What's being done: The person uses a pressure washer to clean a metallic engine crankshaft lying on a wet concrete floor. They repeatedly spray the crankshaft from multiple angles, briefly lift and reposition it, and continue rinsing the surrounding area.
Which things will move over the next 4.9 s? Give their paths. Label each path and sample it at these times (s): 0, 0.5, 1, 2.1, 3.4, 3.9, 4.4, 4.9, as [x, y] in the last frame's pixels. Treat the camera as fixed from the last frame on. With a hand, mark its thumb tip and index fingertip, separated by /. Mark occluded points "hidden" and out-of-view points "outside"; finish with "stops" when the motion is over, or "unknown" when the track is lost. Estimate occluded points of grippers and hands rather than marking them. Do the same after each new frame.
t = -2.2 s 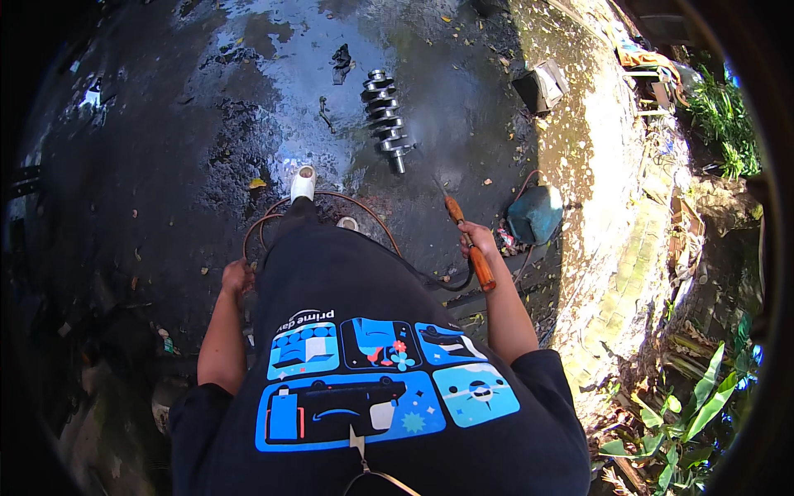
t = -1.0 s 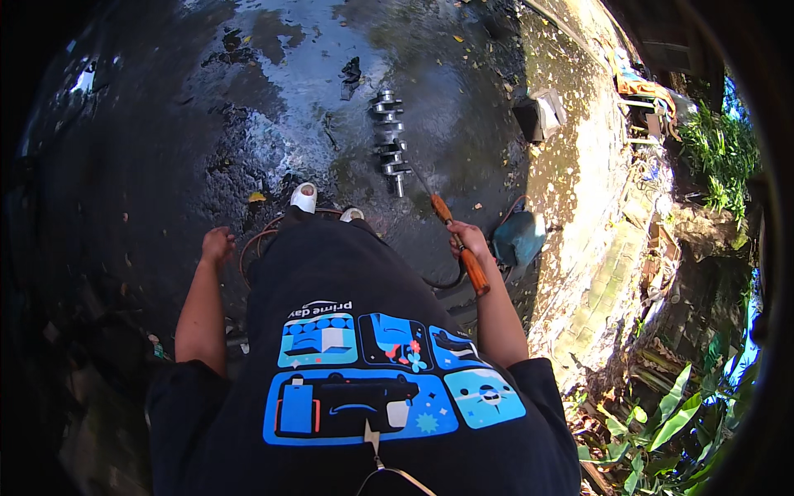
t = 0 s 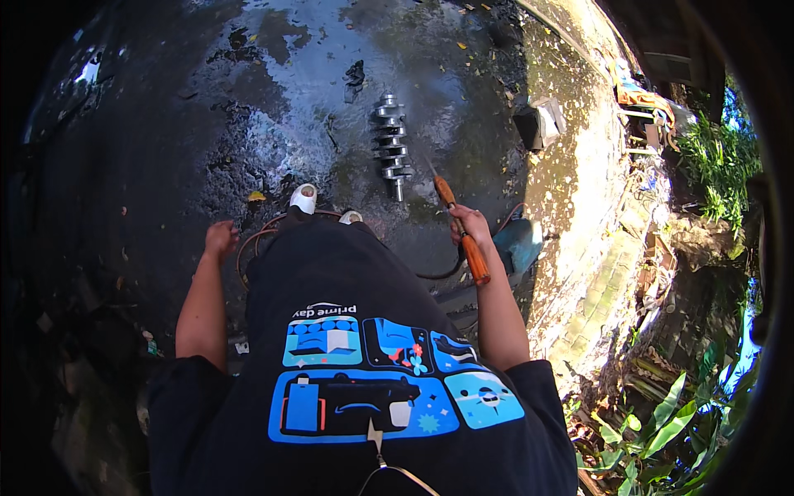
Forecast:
pressure washer wand with orange grips: [444, 191] [438, 190] [430, 198] [438, 192] [437, 269] [431, 295] [428, 310] [429, 316]
left hand: [230, 222]/[233, 222] [232, 227]/[235, 227] [233, 223]/[235, 224] [233, 224]/[236, 224] [250, 271]/[250, 268] [253, 320]/[250, 313] [268, 301]/[263, 295] [352, 283]/[347, 279]
right hand: [451, 210]/[447, 206] [445, 207]/[442, 204] [437, 215]/[434, 214] [443, 209]/[439, 205] [436, 292]/[440, 280] [430, 314]/[432, 304] [428, 331]/[429, 318] [426, 338]/[427, 327]

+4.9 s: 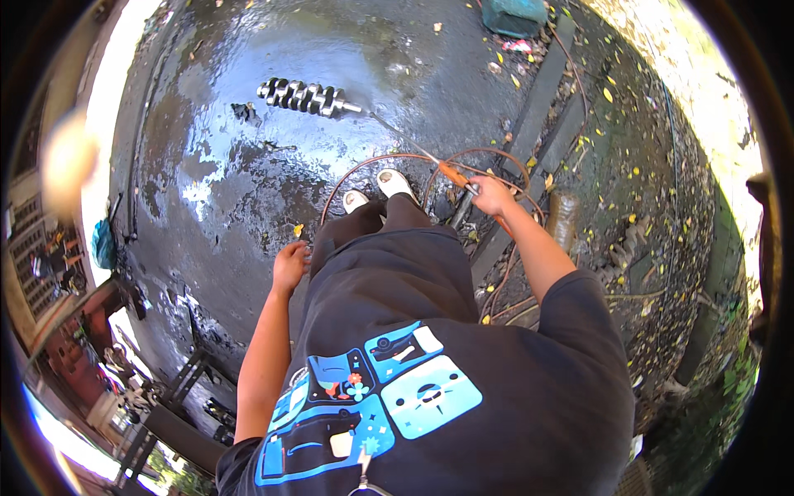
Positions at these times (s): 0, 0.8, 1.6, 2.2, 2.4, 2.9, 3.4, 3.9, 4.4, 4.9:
pressure washer wand with orange grips: [453, 175] [477, 237] [538, 220] [549, 213] stops
left hand: [303, 248]/[307, 245] [444, 193]/[453, 203] [500, 189]/[504, 195] [510, 185]/[518, 191] [509, 187]/[517, 191] [514, 184]/[518, 187] [513, 183]/[518, 186] stops
right hand: [474, 200]/[469, 185] [531, 299]/[534, 301] [591, 263]/[592, 261] [598, 248]/[598, 247] [599, 245]/[598, 245] stops

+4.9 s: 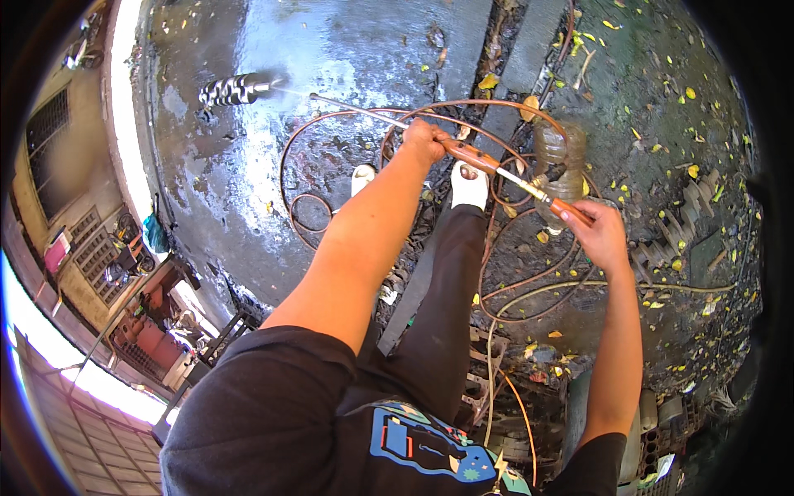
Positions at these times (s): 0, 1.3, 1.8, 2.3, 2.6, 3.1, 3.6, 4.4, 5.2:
pressure washer wand with orange grips: [470, 155] [467, 159] [468, 162] [462, 162] [409, 172] [264, 174] [190, 136] outside [281, 13]
left hand: [422, 119]/[428, 125] [424, 123]/[429, 131] [416, 125]/[429, 133] [411, 124]/[422, 133] [354, 129]/[373, 136] [275, 129]/[280, 133] [206, 103]/[207, 104] [282, 94]/[288, 97] [230, 99]/[241, 100]
right hand: [566, 215]/[573, 213] [566, 221]/[570, 221] [565, 222]/[569, 220] [560, 229]/[564, 226] [525, 269]/[532, 248] [255, 289]/[279, 280] [159, 175]/[173, 138] outside [237, 10]/[245, 2]

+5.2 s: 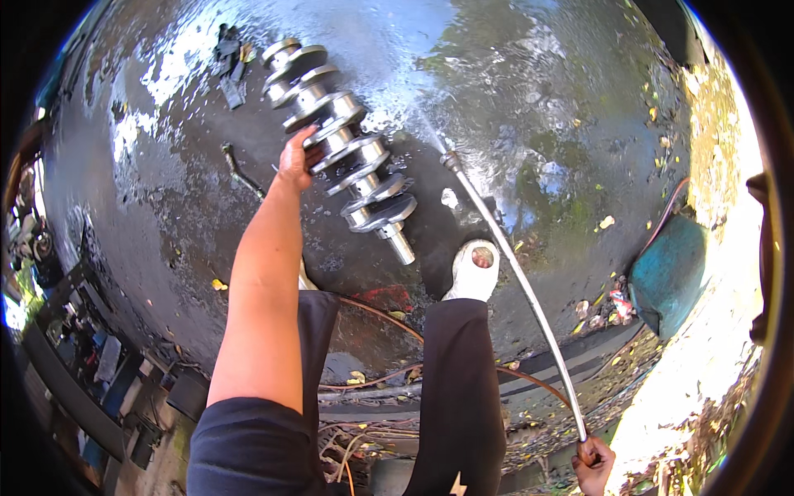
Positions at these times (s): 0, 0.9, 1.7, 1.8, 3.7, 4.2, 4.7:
pressure washer wand with orange grips: [564, 378] [553, 380] [544, 388] [544, 389] outside outside outside
metal engine crankshaft: [340, 144] [340, 144] [396, 125] [405, 122] [454, 92] stops
left hand: [311, 125]/[317, 133] [311, 148]/[306, 132] [390, 89]/[376, 79] [414, 86]/[396, 73] [213, 271]/[224, 259] [120, 364]/[129, 354] [112, 364]/[122, 355]
right hand: [577, 457]/[584, 443] [565, 445]/[572, 433] [552, 450]/[563, 436] [549, 451]/[559, 437] outside outside outside

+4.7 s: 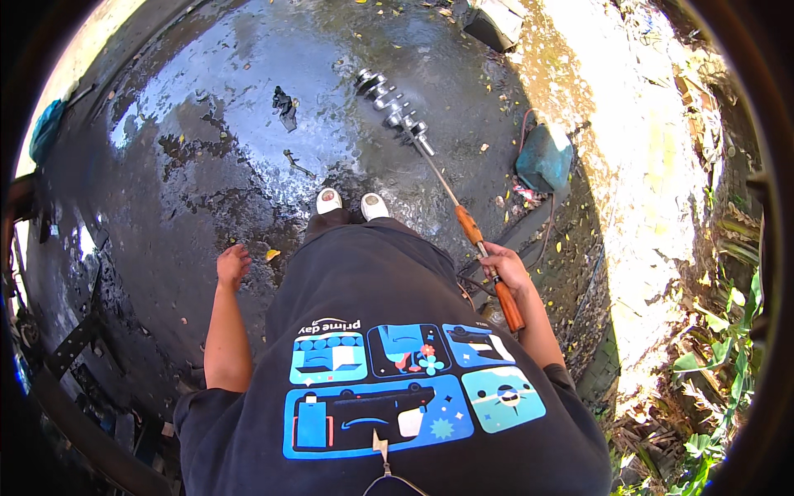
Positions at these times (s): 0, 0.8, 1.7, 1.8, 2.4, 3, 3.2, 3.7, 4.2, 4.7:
pressure washer wand with orange grips: [468, 224] [471, 238] [451, 236] [451, 236] [456, 213] [438, 163] [416, 145] [349, 128] [308, 135] [296, 185]
left hand: [239, 245]/[243, 246] [241, 253]/[245, 252] [245, 258]/[250, 256] [245, 258]/[250, 257] [239, 250]/[244, 250] [220, 242]/[225, 243] [209, 233]/[215, 235] [302, 113]/[303, 123] [324, 121]/[325, 135] [319, 166]/[316, 181]
right hand: [481, 260]/[478, 244] [476, 262]/[473, 260] [455, 259]/[454, 252] [456, 259]/[454, 252] [462, 239]/[459, 236] [439, 183]/[437, 183] [421, 164]/[420, 165] [345, 148]/[347, 151] [303, 175]/[317, 178] [247, 256]/[270, 250]

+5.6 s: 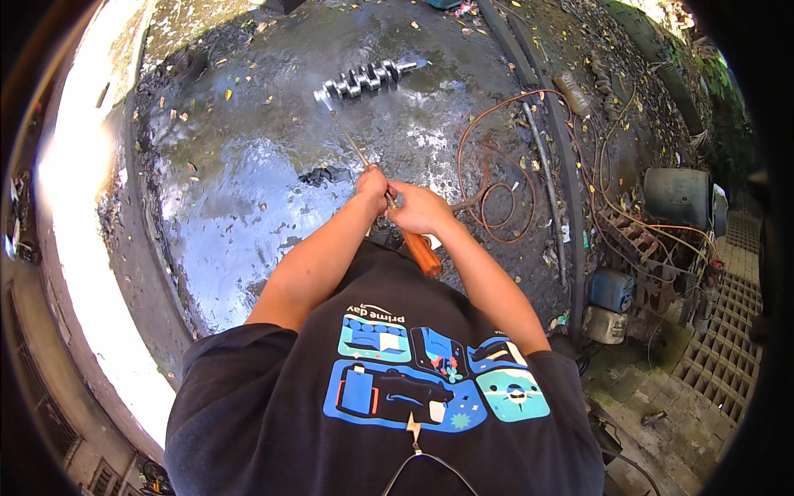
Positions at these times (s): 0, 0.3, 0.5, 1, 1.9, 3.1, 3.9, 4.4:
pressure washer wand with orange grips: [378, 184] [380, 165] [373, 128] [367, 56] [342, 36] [326, 31] [330, 30] [338, 32]
left hand: [372, 164]/[382, 173] [374, 150]/[387, 159] [340, 140]/[352, 144] [266, 322]/[272, 321] [421, 340]/[425, 340] [425, 326]/[427, 326] stops
right hand: [390, 215]/[394, 189] [400, 191]/[392, 169] [398, 138]/[394, 132] [383, 45]/[384, 49] [348, 22]/[352, 26] [324, 16]/[329, 17] [331, 16]/[335, 18] [341, 19]/[347, 17]

